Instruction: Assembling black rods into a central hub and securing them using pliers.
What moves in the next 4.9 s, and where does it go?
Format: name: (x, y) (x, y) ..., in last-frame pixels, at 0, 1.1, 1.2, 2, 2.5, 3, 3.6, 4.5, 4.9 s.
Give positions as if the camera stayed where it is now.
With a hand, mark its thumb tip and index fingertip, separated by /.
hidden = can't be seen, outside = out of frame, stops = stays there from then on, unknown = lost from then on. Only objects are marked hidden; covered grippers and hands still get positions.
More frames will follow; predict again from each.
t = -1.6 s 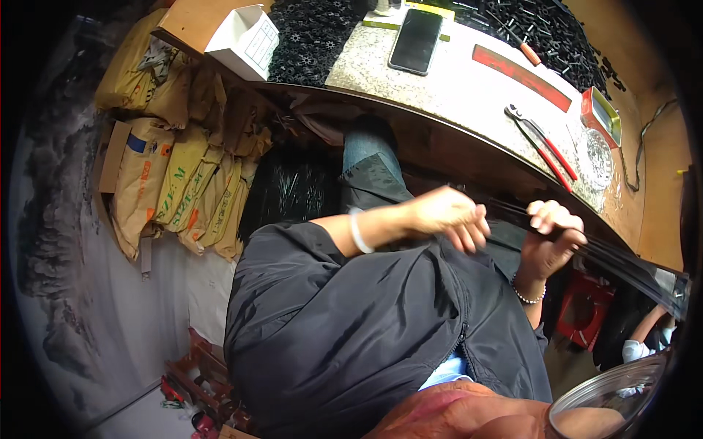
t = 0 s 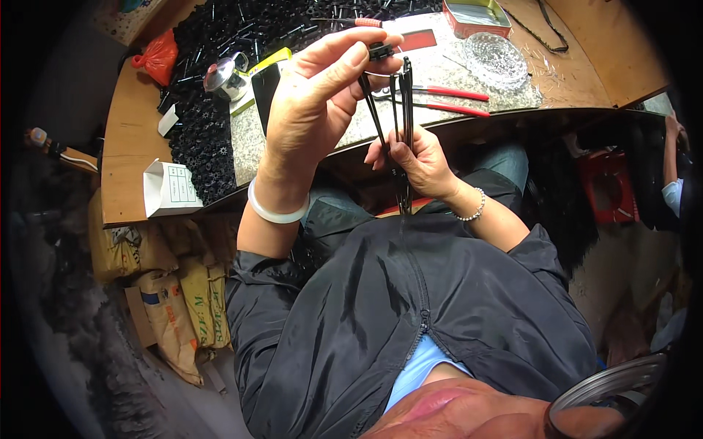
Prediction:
bundle of black umbrella ribs: (402, 134) (399, 134) (399, 134) (396, 140) (398, 141) (401, 148) (407, 132) (386, 127) (373, 143)
round black plastic hub: (379, 50) (380, 64) (381, 65) (380, 72) (384, 75) (394, 81) (382, 73) (363, 82) (354, 115)
left hand: (351, 51)/(376, 28) (383, 92)/(382, 48) (384, 92)/(383, 50) (391, 96)/(390, 54) (385, 94)/(385, 58) (386, 108)/(383, 50) (389, 88)/(385, 44) (384, 91)/(374, 34) (402, 103)/(415, 95)
right hand: (395, 145)/(383, 149) (391, 145)/(381, 147) (391, 145)/(380, 147) (399, 123)/(385, 122) (402, 121)/(386, 118) (418, 125)/(376, 111) (390, 115)/(397, 110) (380, 132)/(379, 122) (373, 165)/(363, 141)

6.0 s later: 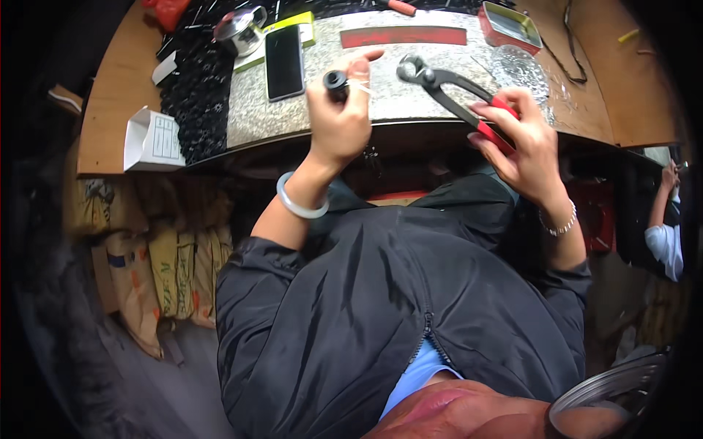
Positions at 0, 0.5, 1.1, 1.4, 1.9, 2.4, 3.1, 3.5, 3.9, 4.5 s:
bundle of black umbrella ribs: (358, 130) (363, 136) (369, 146) (375, 146) (378, 149) (381, 150) (395, 147) (409, 146) (406, 148) (408, 142)
round black plastic hub: (336, 83) (349, 82) (356, 108) (365, 108) (372, 111) (355, 110) (379, 112) (406, 115) stops
red-handled pliers: (459, 97) (439, 106) (430, 162) (439, 170) (436, 143) (501, 60) (515, 49) (444, 197) (434, 200) (437, 207)
left hand: (365, 60)/(380, 55) (379, 63)/(395, 61) (398, 85)/(411, 79) (403, 90)/(416, 82) (402, 93)/(416, 86) (389, 87)/(402, 77) (412, 94)/(425, 87) (435, 103)/(448, 93) (439, 106)/(448, 91) (442, 109)/(449, 86)
right hand: (480, 134)/(481, 108) (484, 143)/(497, 129) (476, 234)/(450, 191) (466, 233)/(441, 194) (464, 176)/(442, 155) (514, 77)/(519, 71) (515, 65)/(517, 57) (432, 133)/(445, 116) (425, 133)/(434, 117) (424, 129)/(434, 111)

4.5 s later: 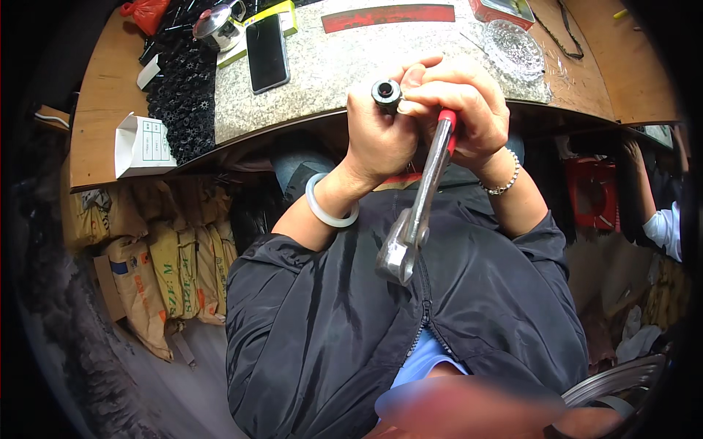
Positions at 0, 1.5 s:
bundle of black umbrella ribs: (392, 125) (360, 120)
round black plastic hub: (387, 92) (340, 45)
red-handled pliers: (425, 192) (441, 83)
left hand: (426, 88)/(433, 63) (373, 41)/(396, 36)
right hand: (407, 110)/(416, 89) (479, 115)/(475, 102)

